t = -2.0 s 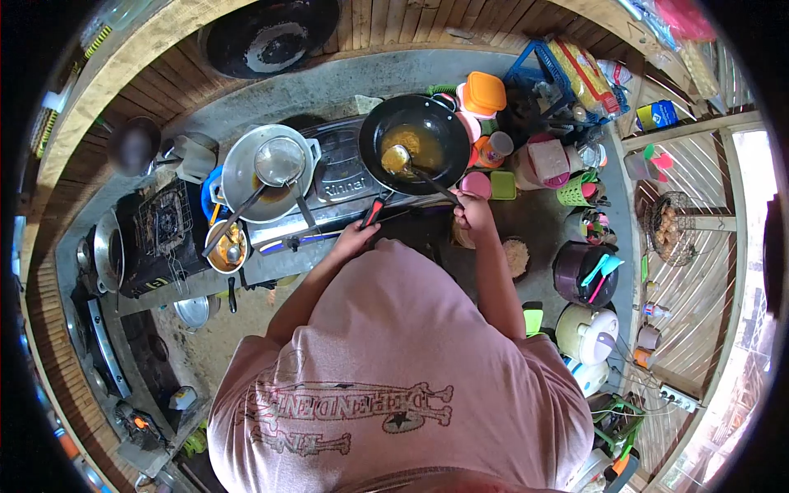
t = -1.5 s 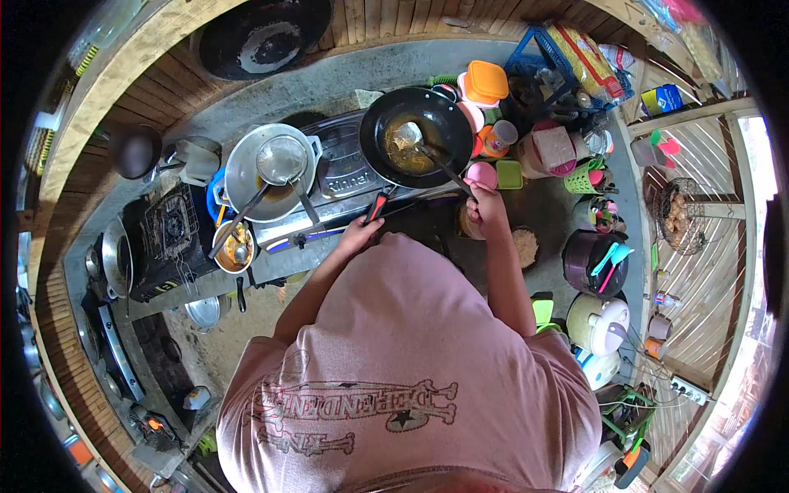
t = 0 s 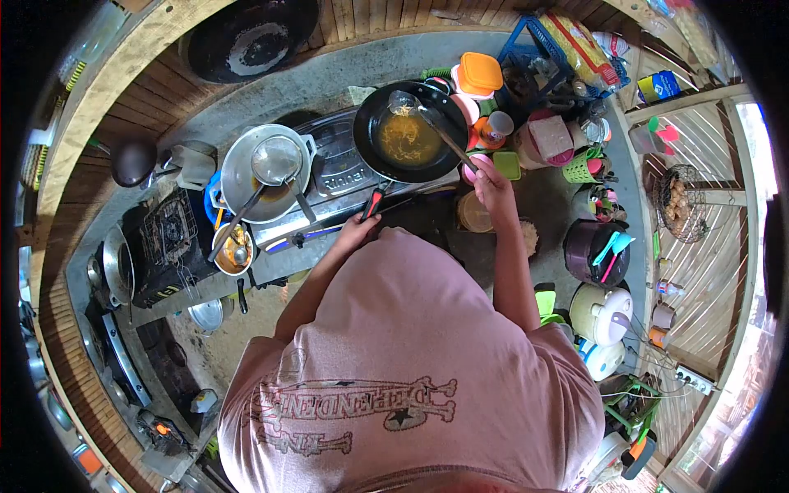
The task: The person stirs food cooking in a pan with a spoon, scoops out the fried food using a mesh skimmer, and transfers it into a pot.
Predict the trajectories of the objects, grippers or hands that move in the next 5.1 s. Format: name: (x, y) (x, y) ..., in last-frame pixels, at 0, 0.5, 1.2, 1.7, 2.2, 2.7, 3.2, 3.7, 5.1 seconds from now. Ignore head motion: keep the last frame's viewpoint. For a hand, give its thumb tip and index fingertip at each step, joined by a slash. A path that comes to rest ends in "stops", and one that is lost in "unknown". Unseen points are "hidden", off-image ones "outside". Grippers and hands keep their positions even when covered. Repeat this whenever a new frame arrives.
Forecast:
metal cooking spoon with dark handle: (432, 124) (448, 127) (409, 147) (427, 133) (442, 128) (421, 143) (431, 137) (454, 143) (456, 125)
right hand: (479, 171)/(472, 159) (476, 165)/(472, 157) (454, 164)/(445, 164) (468, 165)/(460, 160) (469, 153)/(465, 148) (463, 150)/(457, 153) (468, 148)/(464, 144) (492, 144)/(495, 142) (492, 137)/(492, 133)

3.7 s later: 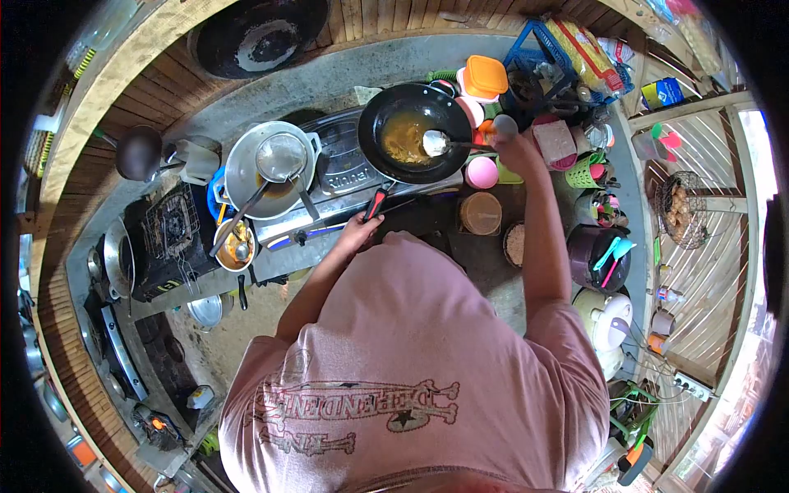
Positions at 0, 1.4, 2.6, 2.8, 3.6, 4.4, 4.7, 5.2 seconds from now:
metal cooking spoon with dark handle: (459, 144) (461, 126) (439, 126) (451, 122) (421, 135) (459, 144) (417, 141) (440, 128)
right hand: (496, 146)/(499, 145) (496, 139)/(497, 136) (485, 149)/(481, 143) (494, 148)/(490, 140) (471, 139)/(463, 141) (489, 133)/(491, 126) (465, 144)/(457, 146) (463, 155)/(455, 143)

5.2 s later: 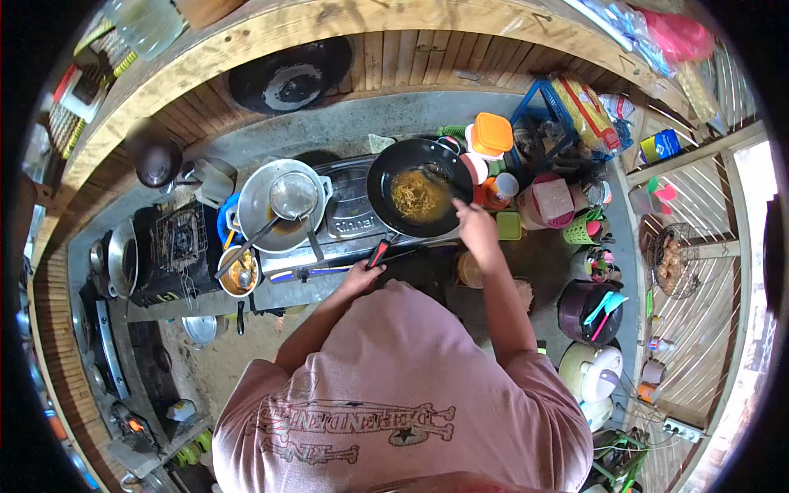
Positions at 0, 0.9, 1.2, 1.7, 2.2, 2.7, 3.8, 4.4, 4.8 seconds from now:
metal cooking spoon with dark handle: (444, 185) (460, 184) (450, 188) (483, 184) (454, 215) (428, 199) (432, 206) (444, 198) (440, 198)
right hand: (464, 213)/(457, 201) (492, 178)/(488, 185) (482, 174)/(477, 179) (513, 197)/(505, 188) (485, 242)/(480, 228) (457, 227)/(455, 214) (458, 242)/(457, 225) (469, 231)/(470, 219) (478, 213)/(470, 219)

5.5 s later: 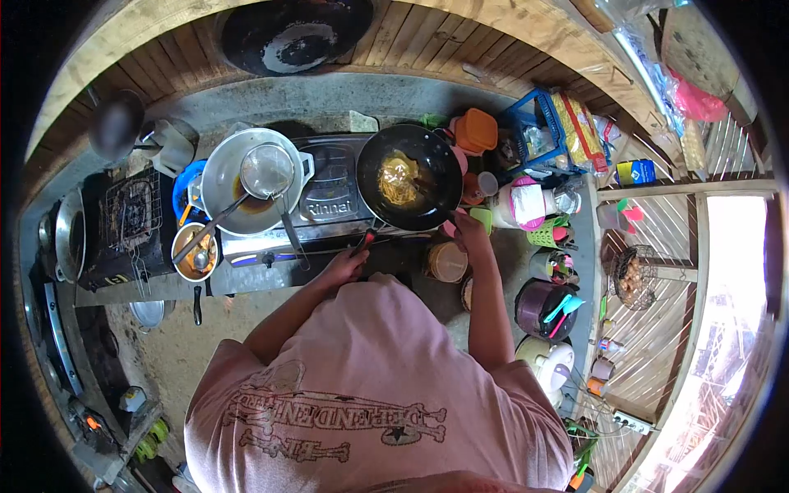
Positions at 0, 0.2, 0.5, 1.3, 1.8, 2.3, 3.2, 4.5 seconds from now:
metal cooking spoon with dark handle: (423, 186) (435, 189) (442, 192) (434, 199) (433, 216) (445, 203) (498, 206) (498, 195)
left hand: (368, 249)/(363, 258) (367, 248)/(364, 258) (368, 249)/(364, 258) (369, 250)/(364, 259) (368, 251)/(363, 260) (374, 255)/(364, 263) (392, 265)/(386, 273) (400, 260)/(395, 269)
right hand: (457, 218)/(450, 217) (474, 222)/(470, 212) (475, 222)/(470, 218) (459, 235)/(454, 221) (462, 257)/(459, 238) (467, 252)/(468, 236) (514, 246)/(513, 229) (515, 227)/(512, 214)

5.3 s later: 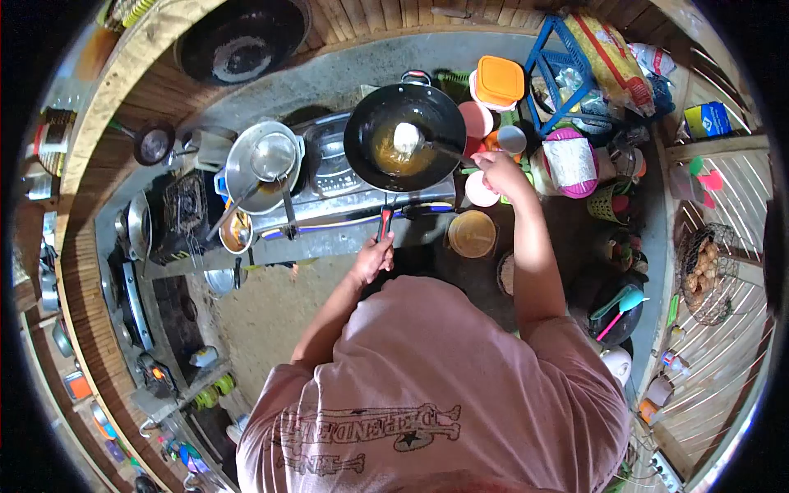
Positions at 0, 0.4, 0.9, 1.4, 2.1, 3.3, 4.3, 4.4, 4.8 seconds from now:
metal cooking spoon with dark handle: (432, 145) (449, 134) (417, 150) (438, 144) (420, 149) (432, 153) (425, 167) (416, 169) (399, 176)
left hand: (391, 231)/(387, 246) (389, 237)/(384, 246) (388, 236)/(382, 244) (386, 233)/(380, 242) (387, 235)/(382, 242) (370, 260)/(371, 251) (277, 214)/(286, 218) (276, 213)/(284, 220) (280, 213)/(284, 209)
right hand: (478, 156)/(472, 159) (491, 136)/(491, 137) (464, 150)/(457, 154) (494, 160)/(486, 148) (465, 136)/(461, 141) (464, 183)/(460, 168) (453, 199)/(463, 192) (447, 202)/(457, 198) (424, 221)/(436, 216)

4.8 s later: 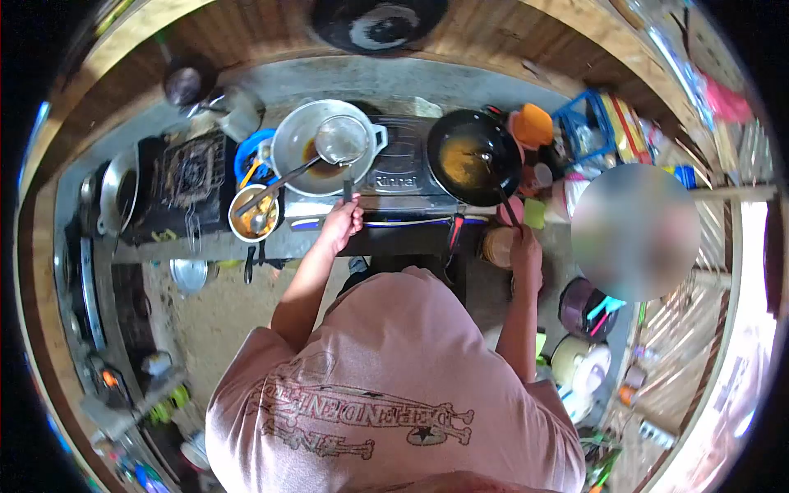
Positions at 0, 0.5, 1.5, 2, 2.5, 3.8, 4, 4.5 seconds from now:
metal cooking spoon with dark handle: (497, 187) (496, 213) (523, 169) (523, 167) (513, 169) (524, 167) (521, 170) (529, 180)
round mesh skimmer: (341, 148) (366, 135) (447, 138) (441, 148) (445, 154) (439, 149) (441, 148) (446, 149)
left hand: (356, 198)/(359, 195) (352, 206)/(354, 197) (430, 172)/(419, 171) (427, 181)/(416, 183) (434, 187)/(423, 192) (429, 183)/(419, 182) (435, 184)/(422, 186) (435, 189)/(432, 188)
right hand: (518, 227)/(520, 224) (516, 248)/(520, 240) (535, 189)/(532, 192) (544, 193)/(538, 187) (535, 195)/(529, 191) (540, 193)/(534, 188) (534, 196)/(529, 191) (540, 211)/(540, 198)

